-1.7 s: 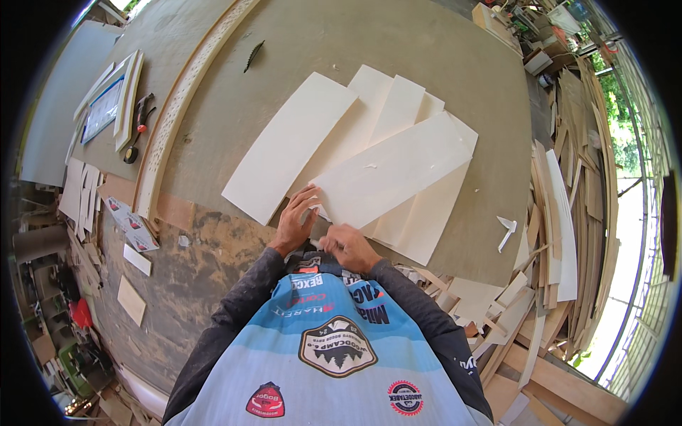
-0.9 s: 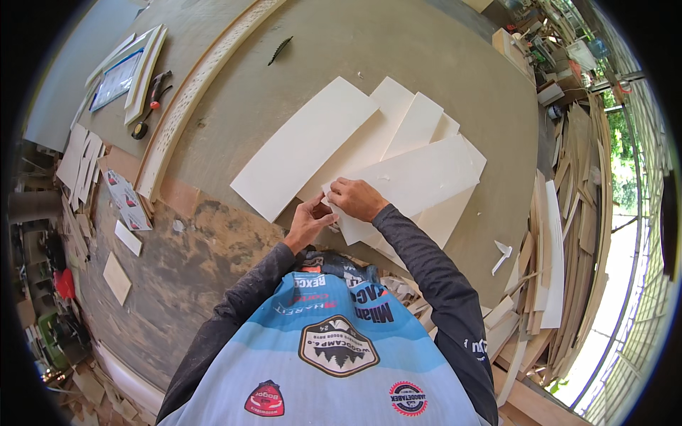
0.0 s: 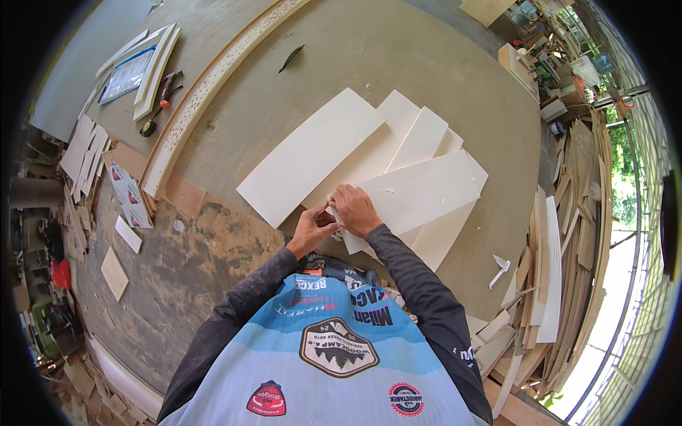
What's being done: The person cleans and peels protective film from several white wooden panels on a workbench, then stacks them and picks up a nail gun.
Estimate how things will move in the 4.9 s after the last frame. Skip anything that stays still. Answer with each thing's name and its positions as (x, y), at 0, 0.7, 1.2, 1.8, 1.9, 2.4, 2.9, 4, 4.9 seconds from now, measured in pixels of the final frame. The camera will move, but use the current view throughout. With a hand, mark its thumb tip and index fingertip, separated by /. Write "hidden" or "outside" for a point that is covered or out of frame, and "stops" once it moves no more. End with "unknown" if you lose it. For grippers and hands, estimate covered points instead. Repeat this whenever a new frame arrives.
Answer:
long white film strip: (334, 212) (332, 206) (331, 207) (332, 207) (331, 208) (333, 207) (332, 204) (362, 192) (419, 176)
left hand: (339, 226)/(334, 200) (341, 226)/(328, 191) (337, 226)/(326, 193) (341, 226)/(328, 192) (342, 226)/(328, 192) (342, 227)/(329, 193) (341, 228)/(328, 194) (344, 229)/(334, 196) (343, 209)/(330, 189)
right hand: (333, 203)/(335, 199) (333, 203)/(334, 199) (336, 202)/(334, 198) (332, 200)/(333, 197) (332, 197)/(335, 194) (337, 199)/(336, 196) (337, 200)/(337, 197) (374, 187)/(376, 189) (421, 178)/(434, 177)

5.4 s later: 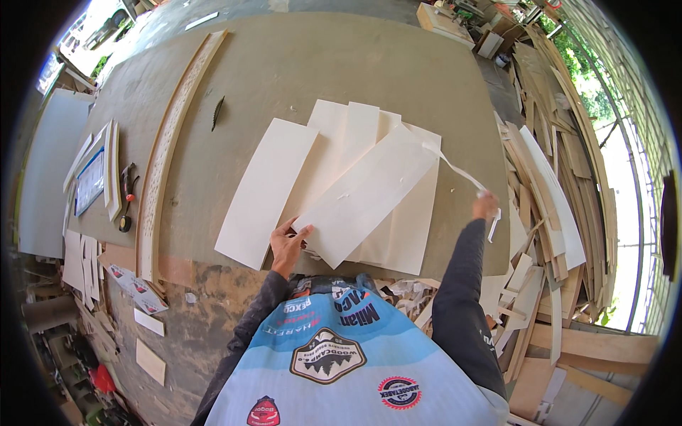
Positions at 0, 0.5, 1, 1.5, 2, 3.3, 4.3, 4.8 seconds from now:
white wooden panel: (365, 193) (349, 192) stops
long white film strip: (458, 170) (441, 191) (424, 150) (406, 148) (429, 163) (451, 194) (468, 225) (468, 225)
left hand: (310, 227)/(300, 218) (295, 231)/(285, 222) (296, 231)/(285, 221) (296, 232)/(285, 223) (299, 230)/(289, 220) (293, 236)/(283, 222) stops
right hand: (485, 192)/(484, 195) (447, 182)/(452, 181) (405, 144)/(406, 142) (406, 138)/(410, 143) (390, 151)/(391, 150) (470, 199)/(473, 200) (367, 197)/(366, 196) (292, 300)/(292, 299)

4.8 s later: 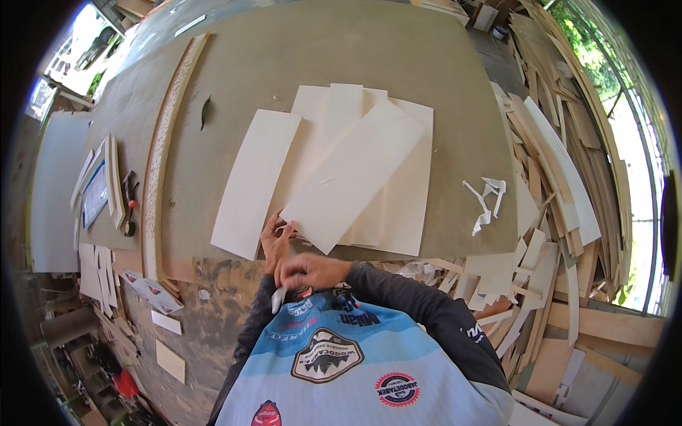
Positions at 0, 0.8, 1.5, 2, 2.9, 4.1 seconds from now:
left hand: (292, 222)/(283, 208) (297, 222)/(287, 208) (298, 222)/(289, 208) (298, 222)/(290, 209) (300, 223)/(291, 209) (298, 231)/(295, 219)
right hand: (286, 285)/(287, 284) (322, 190)/(326, 180) (324, 190)/(329, 179) (326, 188)/(329, 180) (324, 189)/(324, 187) (339, 177)/(344, 169)

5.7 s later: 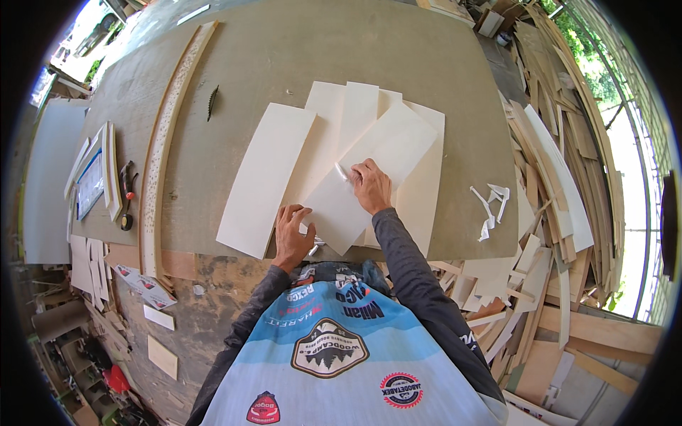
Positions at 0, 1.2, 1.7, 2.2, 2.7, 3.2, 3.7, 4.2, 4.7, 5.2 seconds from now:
white wooden panel: (369, 175) (367, 175) (367, 175) (367, 175) (366, 177) (362, 176) (352, 192) (348, 200) stops
curled white film piece: (343, 173) (336, 174) (335, 175) (301, 206) hidden hidden hidden hidden hidden hidden
left hand: (311, 226)/(310, 212) (297, 245)/(300, 233) (292, 254)/(291, 235) (268, 236)/(271, 224) (317, 218)/(308, 197) (365, 234)/(353, 190) (341, 252)/(333, 212) (358, 242)/(350, 205) (357, 237)/(351, 205) (358, 236)/(352, 204)
right hand: (355, 175)/(355, 170) (348, 186)/(351, 179) (310, 257)/(312, 253) (304, 233)/(302, 198) (349, 218)/(347, 214) (399, 190)/(395, 188) (394, 194)/(399, 193) (372, 222)/(379, 219) stops

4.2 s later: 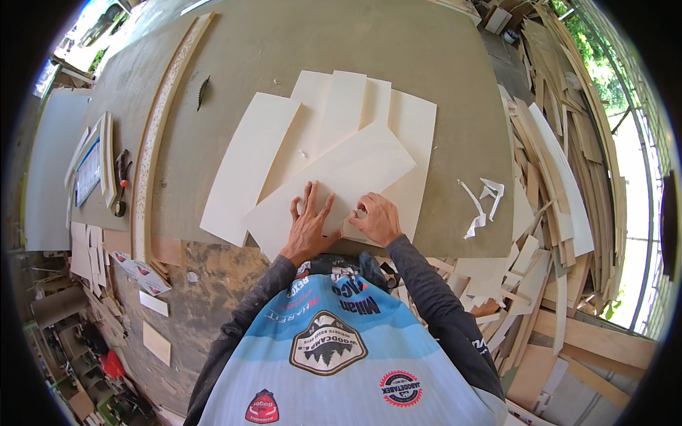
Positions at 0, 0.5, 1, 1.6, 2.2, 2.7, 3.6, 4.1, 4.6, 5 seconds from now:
right hand: (355, 213)/(362, 210) (357, 209)/(363, 209) (357, 209)/(359, 208) (359, 211)/(361, 209) (409, 180)/(412, 172) (356, 207)/(361, 207) (355, 204)/(361, 207) (358, 202)/(361, 204) (355, 204)/(357, 202) (362, 197)/(366, 196)

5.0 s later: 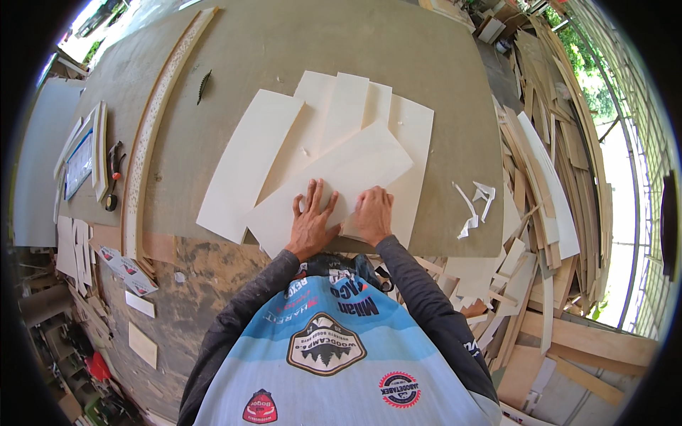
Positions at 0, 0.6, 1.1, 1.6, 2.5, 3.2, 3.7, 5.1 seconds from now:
short white film strip: (358, 202) (468, 154) (452, 164) stops
left hand: (338, 227)/(334, 193) (339, 226)/(334, 193) (339, 226)/(334, 193) (338, 225)/(333, 199) (334, 231)/(331, 207) (334, 233)/(332, 206) unknown
right hand: (359, 197)/(364, 196) (488, 165)/(487, 167) (403, 168)/(405, 159) (323, 186)/(334, 182) (323, 182)/(333, 181) (345, 166)/(348, 166) (328, 179)/(335, 179) (347, 165)/(350, 164)

